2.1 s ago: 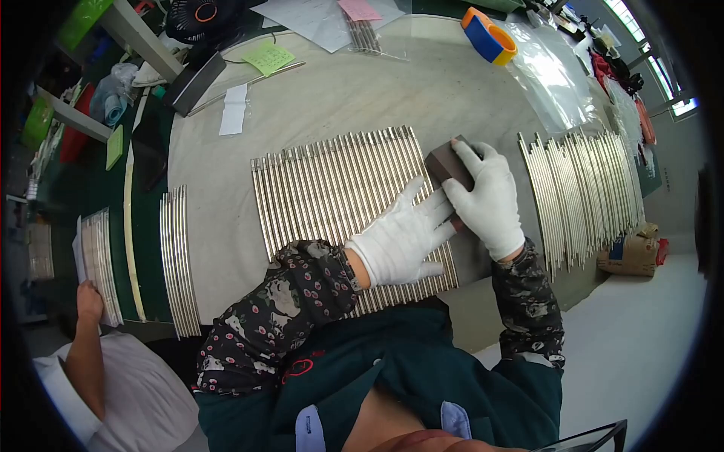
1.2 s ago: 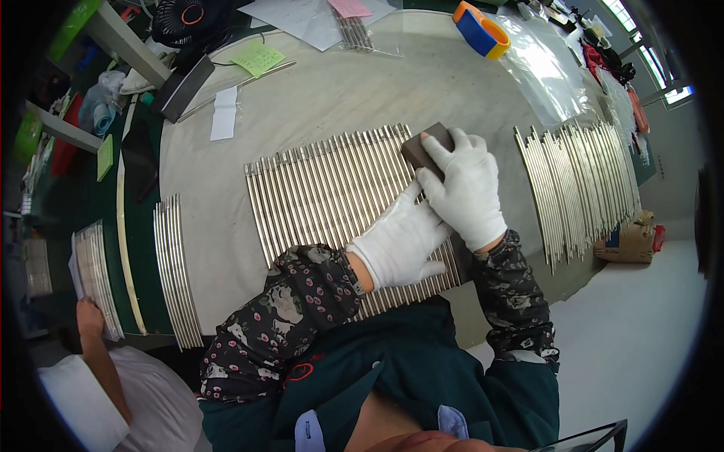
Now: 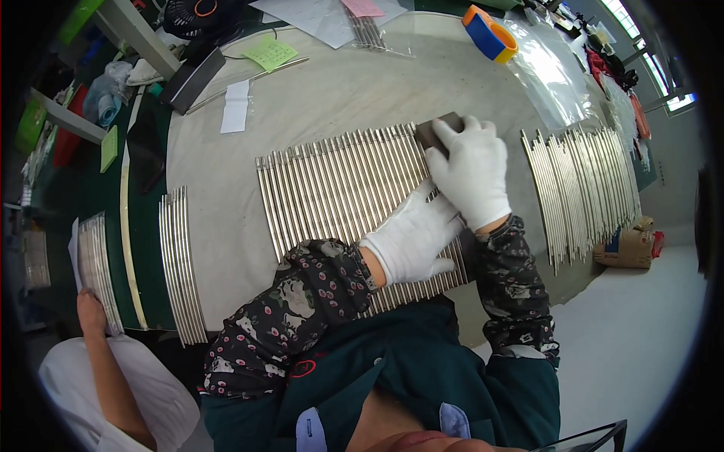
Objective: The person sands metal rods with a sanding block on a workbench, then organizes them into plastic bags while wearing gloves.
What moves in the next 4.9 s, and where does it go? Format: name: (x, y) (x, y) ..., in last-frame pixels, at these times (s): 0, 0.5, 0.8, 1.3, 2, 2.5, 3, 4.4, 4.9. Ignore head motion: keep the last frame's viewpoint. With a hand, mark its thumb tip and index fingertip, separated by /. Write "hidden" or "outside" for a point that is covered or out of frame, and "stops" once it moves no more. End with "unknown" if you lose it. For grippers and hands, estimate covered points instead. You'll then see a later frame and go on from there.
dark brown sanding block: (440, 136) (445, 133) (470, 132) (450, 132) (467, 127) (463, 131) (407, 143) (426, 139) (413, 142)
row of metal rods: (353, 206) (355, 204) (360, 203) (369, 203) (387, 203) (399, 201) (398, 203) (420, 209) (418, 209)
left hand: (444, 268)/(450, 222) (451, 262)/(461, 212) (455, 259)/(467, 211) (456, 261)/(466, 217) (470, 263)/(483, 219) (491, 257)/(491, 224) (506, 245)/(506, 217) (407, 253)/(421, 200) (401, 253)/(418, 199)
right hand: (434, 152)/(440, 123) (437, 148)/(443, 123) (464, 146)/(471, 124) (440, 147)/(445, 123) (464, 137)/(471, 118) (461, 144)/(465, 122) (406, 164)/(406, 133) (423, 159)/(427, 127) (410, 159)/(416, 138)

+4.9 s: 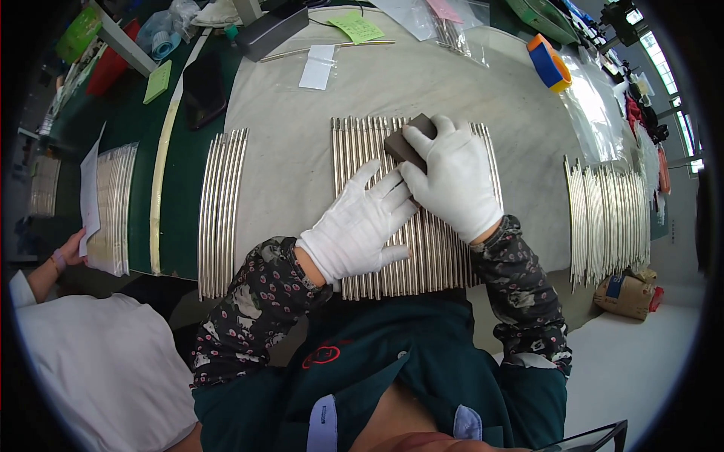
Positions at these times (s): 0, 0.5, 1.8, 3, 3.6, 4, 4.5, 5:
dark brown sanding block: (412, 142) (414, 137) (532, 179) stops
left hand: (400, 253)/(416, 199) (401, 251)/(415, 197) (396, 284)/(422, 222) (408, 314)/(425, 257) (406, 312)/(424, 256) (408, 313)/(424, 257) (407, 313)/(424, 258) (414, 291)/(432, 226)
right hand: (408, 160)/(415, 138) (410, 153)/(416, 129) (524, 189)/(540, 165) stops

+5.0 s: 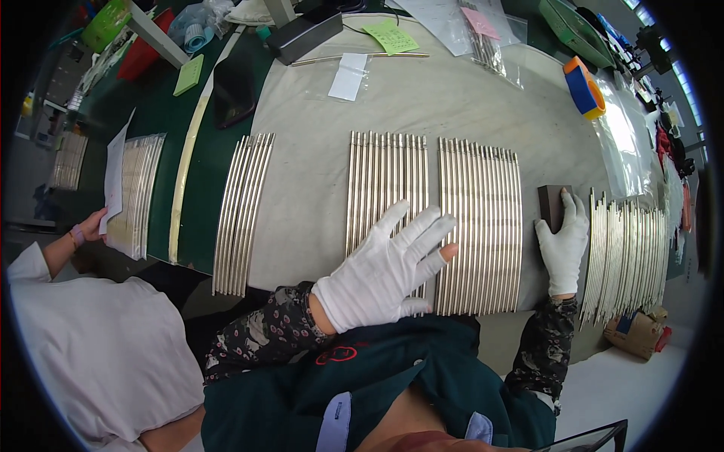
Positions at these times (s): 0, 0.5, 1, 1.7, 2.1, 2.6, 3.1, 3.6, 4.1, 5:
dark brown sanding block: (554, 206) (429, 146) (415, 143) (455, 133) (400, 142) (436, 134) (450, 140) (451, 142) (517, 174) (441, 132)
left hand: (422, 311)/(449, 248) (426, 291)/(440, 230) (425, 290)/(438, 231) (425, 291)/(436, 232) (425, 292)/(437, 230) (428, 288)/(436, 230) (426, 289)/(437, 229) (422, 289)/(435, 229) (376, 284)/(391, 216) (384, 283)/(396, 222)
right hand: (547, 219)/(566, 194) (430, 161)/(436, 124) (415, 165)/(416, 130) (457, 156)/(462, 126) (403, 167)/(402, 132) (436, 157)/(437, 123) (442, 168)/(447, 132) (450, 167)/(454, 129) (515, 193)/(525, 153) (448, 163)/(432, 119)

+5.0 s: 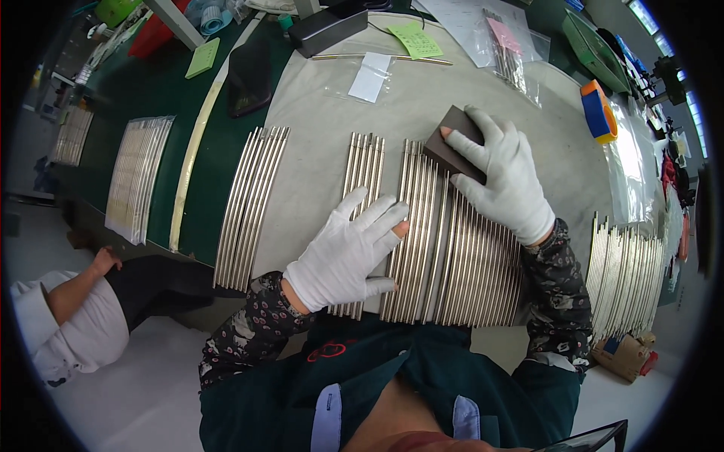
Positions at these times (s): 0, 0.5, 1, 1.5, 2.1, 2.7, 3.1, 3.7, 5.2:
dark brown sanding block: (458, 145) (427, 140) (414, 141) (519, 148) (562, 209) (558, 210) (557, 212) (555, 209) (565, 219)
row of metal rods: (436, 235) (435, 239) (433, 239) (437, 233) (436, 234) (426, 233) (425, 233) (408, 228) (417, 227)
left hand: (387, 288)/(405, 229) (388, 296)/(398, 235) (387, 296)/(397, 236) (388, 295)/(402, 231) (417, 302)/(466, 239) (475, 304)/(510, 259) (456, 310)/(502, 263) (460, 313)/(496, 275) (490, 310)/(521, 268)
right hand: (461, 176)/(451, 130) (436, 170)/(414, 135) (428, 171)/(405, 138) (520, 177)/(516, 133) (553, 225)/(570, 195) (547, 227)/(564, 196) (545, 231)/(563, 199) (543, 229)/(561, 198) (553, 229)/(575, 206)

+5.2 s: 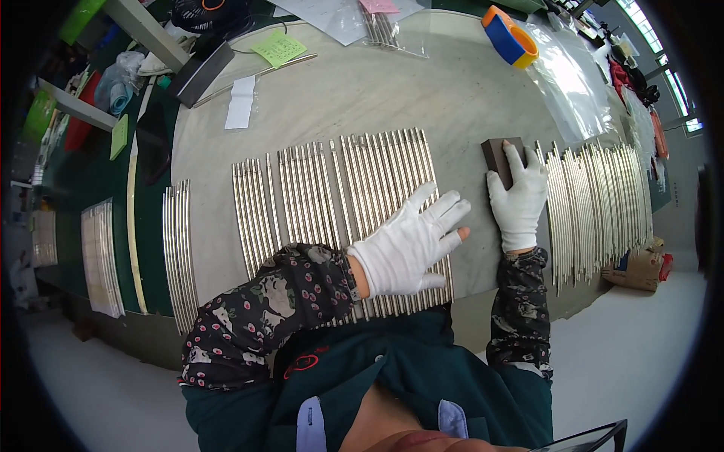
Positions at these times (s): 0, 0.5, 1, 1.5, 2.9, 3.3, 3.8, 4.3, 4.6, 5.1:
dark brown sanding block: (502, 160) (501, 159) (500, 157) (499, 152) (503, 238) (437, 298) (516, 209) (519, 204) (518, 204) (515, 213)
row of metal rods: (342, 224) (341, 224) (338, 221) (350, 233) (365, 222) (365, 227) (360, 239) (369, 222) (385, 217) (384, 216)
left hand: (441, 284)/(462, 230) (451, 309)/(461, 254) (439, 318)/(465, 283) (394, 228)/(425, 174) (443, 195)/(456, 162) (452, 194)/(461, 161) (351, 192)/(380, 136) (342, 220)/(351, 165) (401, 257)/(423, 193) (357, 325)/(379, 274)

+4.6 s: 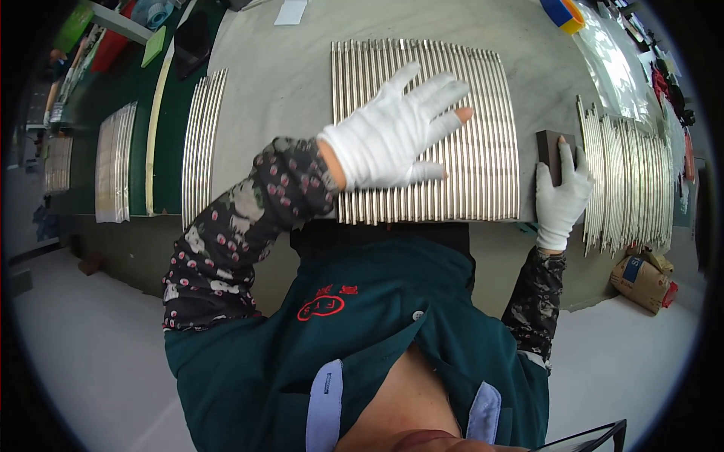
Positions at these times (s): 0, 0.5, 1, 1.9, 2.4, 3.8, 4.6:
dark brown sanding block: (554, 155) (550, 163) (550, 168) (483, 200) (482, 202) (566, 139) (556, 149)
row of metal rods: (425, 131) (422, 137) (424, 136) (416, 138) stops
single metal rod: hidden hidden hidden hidden (432, 131) (521, 111) (514, 114)
left hand: (438, 173)/(469, 108) (379, 246)/(413, 185) (410, 144)/(433, 97) (425, 56)/(421, 47) (426, 48)/(421, 44) (516, 49)/(516, 52) (510, 49)/(507, 52)
right hand: (543, 166)/(561, 139) (538, 175)/(557, 147) (535, 184)/(557, 152) (451, 231)/(494, 177) (444, 227)/(497, 182) (532, 153)/(558, 122) (528, 164)/(551, 132)

